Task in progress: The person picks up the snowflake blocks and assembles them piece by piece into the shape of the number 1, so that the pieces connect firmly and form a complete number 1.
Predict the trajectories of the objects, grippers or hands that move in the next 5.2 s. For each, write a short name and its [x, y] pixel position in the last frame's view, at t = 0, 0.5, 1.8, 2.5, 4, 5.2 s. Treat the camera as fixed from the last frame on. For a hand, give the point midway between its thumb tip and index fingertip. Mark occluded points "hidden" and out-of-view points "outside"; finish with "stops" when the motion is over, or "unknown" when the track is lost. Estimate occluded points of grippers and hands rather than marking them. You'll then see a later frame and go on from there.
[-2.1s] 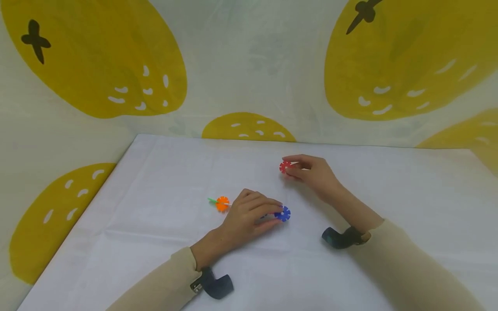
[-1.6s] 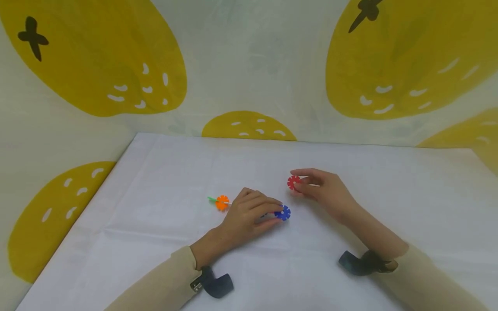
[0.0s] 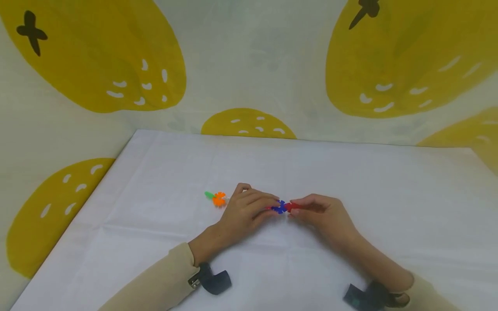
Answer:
red snowflake block: [293, 206] [290, 208] [297, 201] [303, 196] [308, 165] [287, 151]
multicolored chain of snowflake blocks: [260, 206] [260, 206] [256, 198] [259, 190] [275, 188] [280, 187]
left hand: [283, 212] [281, 216] [276, 193] [239, 183] [263, 205] [284, 208]
right hand: [296, 211] [296, 213] [300, 204] [305, 198] [316, 164] [295, 150]

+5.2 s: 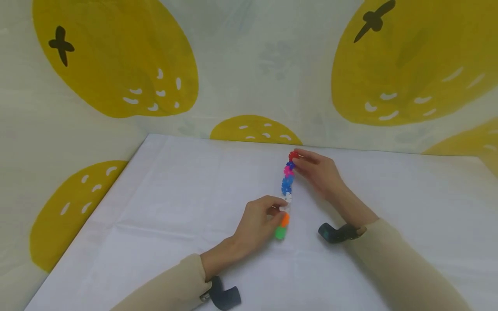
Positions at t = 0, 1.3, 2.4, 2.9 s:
red snowflake block: [293, 156] [288, 164] stops
right hand: [301, 155] [296, 164] stops

